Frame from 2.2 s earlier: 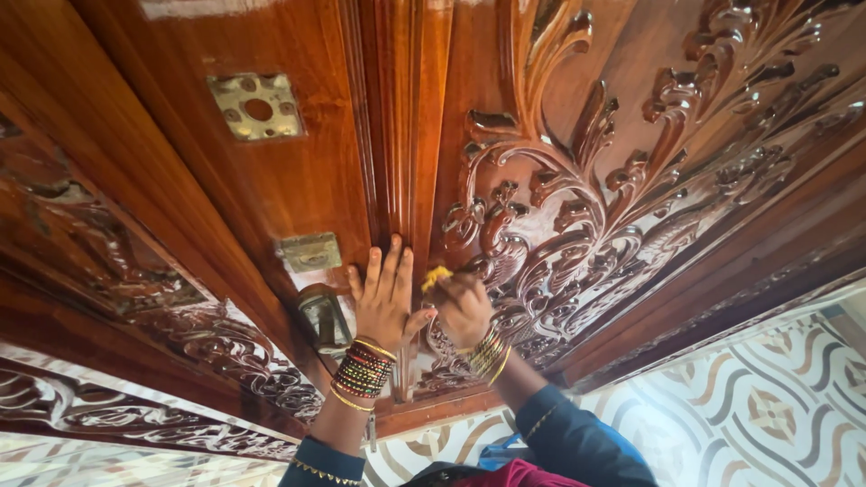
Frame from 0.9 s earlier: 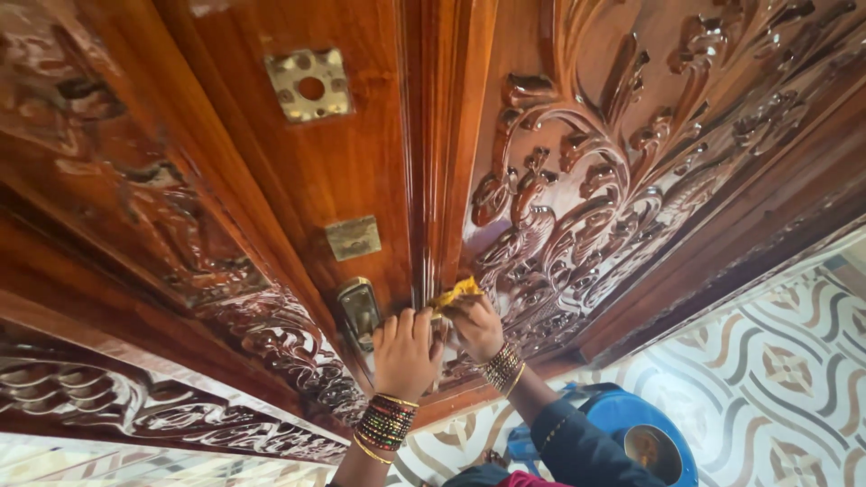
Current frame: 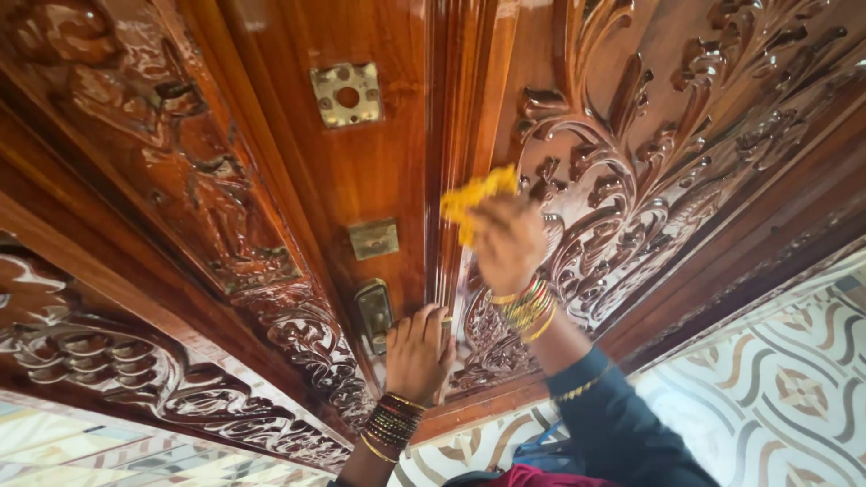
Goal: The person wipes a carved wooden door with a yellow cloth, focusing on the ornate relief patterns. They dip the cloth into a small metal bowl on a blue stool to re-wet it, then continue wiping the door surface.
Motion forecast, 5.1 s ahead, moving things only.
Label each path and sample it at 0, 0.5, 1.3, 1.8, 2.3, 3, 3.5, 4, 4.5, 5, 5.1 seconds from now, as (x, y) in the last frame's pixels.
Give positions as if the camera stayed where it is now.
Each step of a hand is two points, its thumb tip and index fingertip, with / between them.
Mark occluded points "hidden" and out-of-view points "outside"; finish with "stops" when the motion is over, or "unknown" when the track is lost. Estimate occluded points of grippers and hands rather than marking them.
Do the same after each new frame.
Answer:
large bright yellow cloth: (478, 200) (462, 259) (455, 250) (468, 364) (446, 370) (446, 342) (411, 341) (487, 334) stops
small dark yellow rag: hidden hidden hidden hidden hidden hidden hidden hidden hidden (670, 434) (692, 427)
left hand: (449, 339)/(440, 310) (426, 327)/(414, 296) (434, 334)/(416, 328) (461, 360)/(444, 329) (410, 357)/(415, 352) (429, 314)/(428, 297) (429, 342)/(407, 335) (445, 344)/(432, 337) (575, 443)/(575, 439) (609, 452)/(613, 458) (615, 453)/(617, 461)
right hand: (482, 217)/(473, 210) (452, 281)/(448, 270) (456, 259)/(439, 251) (495, 327)/(471, 325) (478, 343)/(469, 333) (449, 334)/(467, 308) (477, 372)/(479, 356) (562, 405)/(569, 402) (608, 436)/(605, 411) (653, 407)/(665, 410) (674, 398)/(670, 384)

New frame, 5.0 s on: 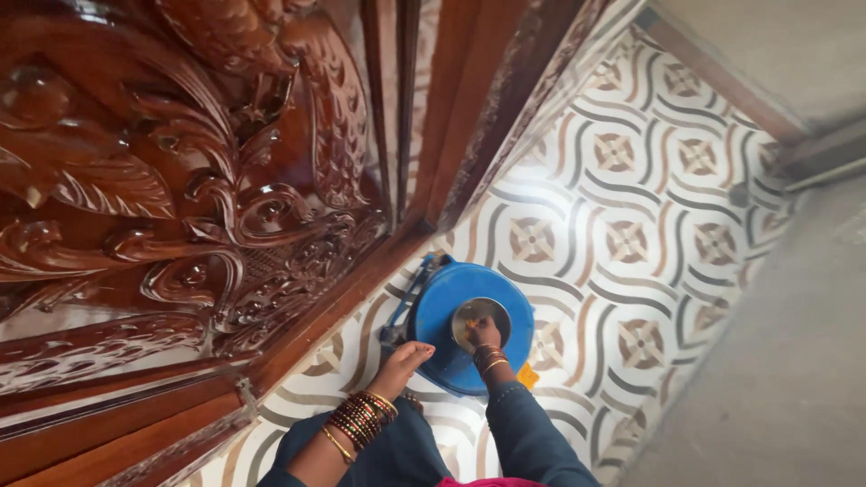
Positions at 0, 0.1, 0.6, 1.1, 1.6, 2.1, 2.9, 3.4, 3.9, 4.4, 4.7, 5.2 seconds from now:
small dark yellow rag: (472, 325) (484, 321) hidden hidden hidden (431, 306) (263, 342) (145, 326) (178, 279) outside outside hidden
left hand: (425, 349)/(434, 350) (432, 348)/(439, 350) (451, 328)/(457, 328) (451, 310)/(458, 313) (427, 315)/(436, 318) (396, 350)/(391, 318) (240, 345)/(255, 329) (139, 371)/(132, 335) (147, 278)/(145, 255) outside outside outside
right hand: (454, 302)/(469, 299) (465, 294)/(465, 277) (492, 278)/(492, 273) (538, 299)/(529, 307) (545, 332)/(546, 328) (436, 320)/(436, 299) (283, 327)/(287, 326) (179, 297)/(174, 283) (205, 262)/(194, 246) (151, 45)/(131, 13) outside unknown

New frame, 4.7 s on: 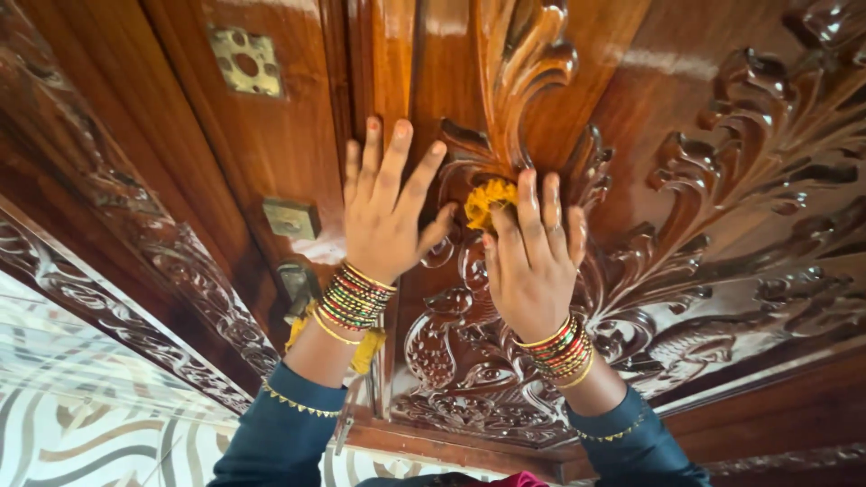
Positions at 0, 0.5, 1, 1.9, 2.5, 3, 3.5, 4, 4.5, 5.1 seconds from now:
small dark yellow rag: (490, 203) (545, 108) (548, 224) (562, 265) (550, 189) (563, 262) (539, 173) (562, 253) (588, 145) (591, 252)
left hand: (451, 200)/(437, 142) (456, 215)/(448, 166) (458, 218)/(450, 173) (451, 220)/(436, 176) (447, 219)/(430, 175) (446, 224)/(430, 181) (442, 219)/(424, 175) (443, 215)/(424, 170) (509, 192)/(519, 150) (512, 195)/(527, 153)
right hand: (494, 236)/(502, 210) (479, 183)/(560, 110) (557, 240)/(560, 226) (567, 257)/(570, 258) (553, 191)/(551, 178) (566, 265)/(572, 263) (536, 198)/(558, 169) (566, 267)/(568, 258) (588, 145)/(598, 130) (601, 265)/(601, 254)

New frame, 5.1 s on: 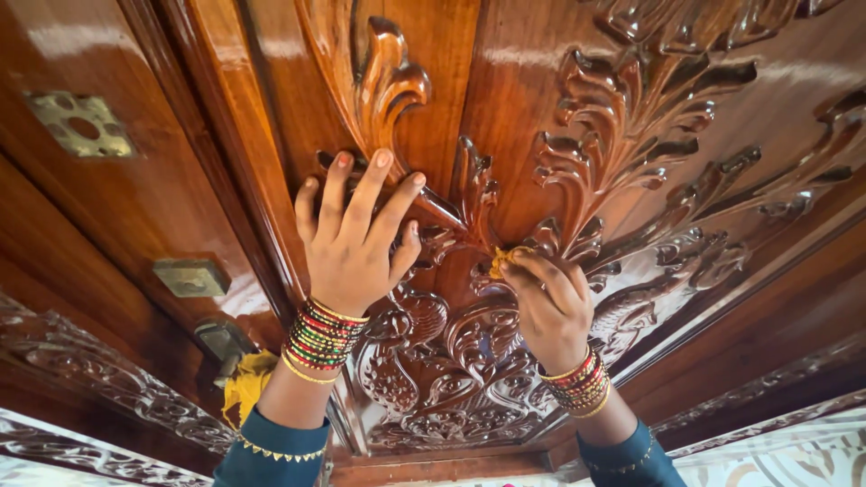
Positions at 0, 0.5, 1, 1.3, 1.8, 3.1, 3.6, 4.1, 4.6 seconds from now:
small dark yellow rag: (501, 262) (454, 227) (425, 251) (453, 228) (422, 227) (424, 259) (409, 274) (431, 267) (400, 292)
left hand: (409, 219)/(413, 176) (392, 225)/(399, 181) (371, 236)/(388, 182) (362, 240)/(381, 183) (352, 240)/(369, 180) (367, 238)/(375, 188) (368, 238)/(374, 188) (375, 240)/(377, 191) (381, 246)/(381, 191)
right hand: (513, 274)/(509, 264) (455, 235)/(455, 220) (405, 283)/(398, 263) (445, 240)/(440, 233) (417, 245)/(416, 238) (417, 277)/(415, 268) (420, 299)/(403, 277) (429, 283)/(424, 271) (409, 319)/(393, 297)

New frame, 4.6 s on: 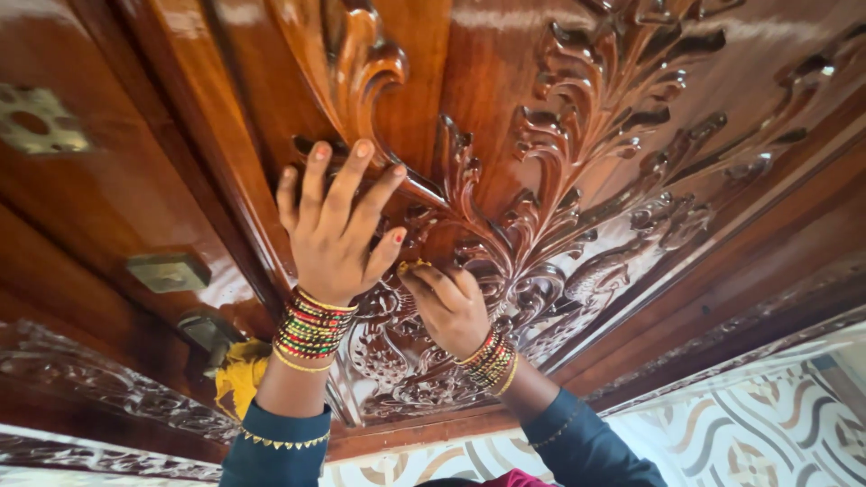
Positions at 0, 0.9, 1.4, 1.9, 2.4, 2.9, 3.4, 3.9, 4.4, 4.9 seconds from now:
small dark yellow rag: (411, 268) (476, 272) (476, 272) (470, 256) (471, 288) (490, 261) (494, 273) (506, 255) (531, 238) (520, 237)
left hand: (402, 225)/(395, 169) (406, 220)/(396, 167) (419, 220)/(399, 163) (425, 235)/(402, 171) (464, 319)/(456, 296) (482, 274)/(484, 259) (487, 285)/(490, 275) (496, 267)/(502, 254) (526, 254)/(528, 232) (511, 260)/(516, 234)
right hand: (421, 293)/(406, 274) (480, 278)/(485, 269) (474, 274)/(475, 273) (462, 274)/(462, 264) (477, 299)/(479, 292) (570, 267)/(573, 259) (560, 255)/(578, 234) (530, 271)/(569, 238) stops

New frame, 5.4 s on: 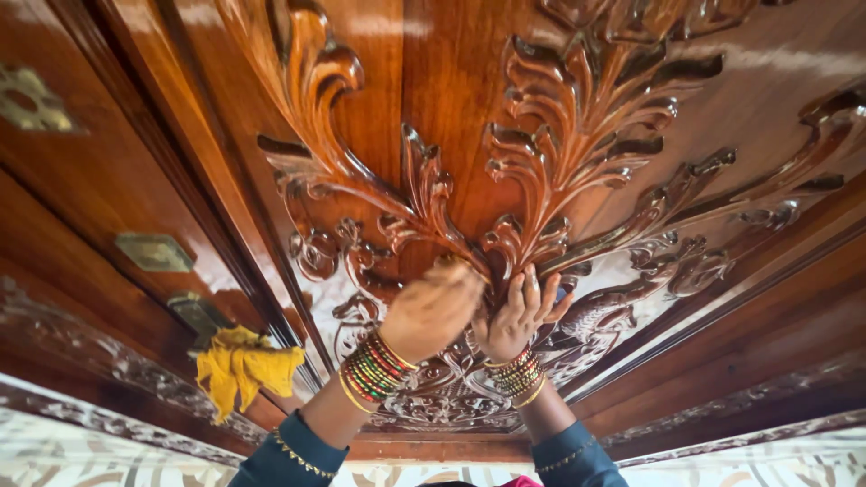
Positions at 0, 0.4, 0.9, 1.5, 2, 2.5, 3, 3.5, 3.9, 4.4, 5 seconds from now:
small dark yellow rag: (448, 265) (446, 270) (457, 284) (458, 295) (454, 285) (390, 249) (423, 268) (452, 245) (473, 265) (464, 260) (475, 303)
left hand: (469, 300)/(480, 279) (473, 301)/(483, 285) (445, 286)/(441, 281) (406, 322)/(406, 294) (372, 272)/(352, 235) (364, 274)/(344, 239) (365, 275)/(348, 240) (368, 279)/(349, 242) (409, 278)/(408, 248) (429, 266)/(423, 229) (426, 259)/(423, 223)
right hand: (480, 301)/(521, 275) (501, 324)/(529, 305) (500, 358)/(521, 340) (470, 308)/(473, 300) (462, 301)/(460, 289) (412, 273)/(395, 250) (442, 280)/(433, 259) (454, 268)/(462, 254) (478, 289)/(478, 268) (476, 273)/(474, 260) (479, 307)/(488, 304)

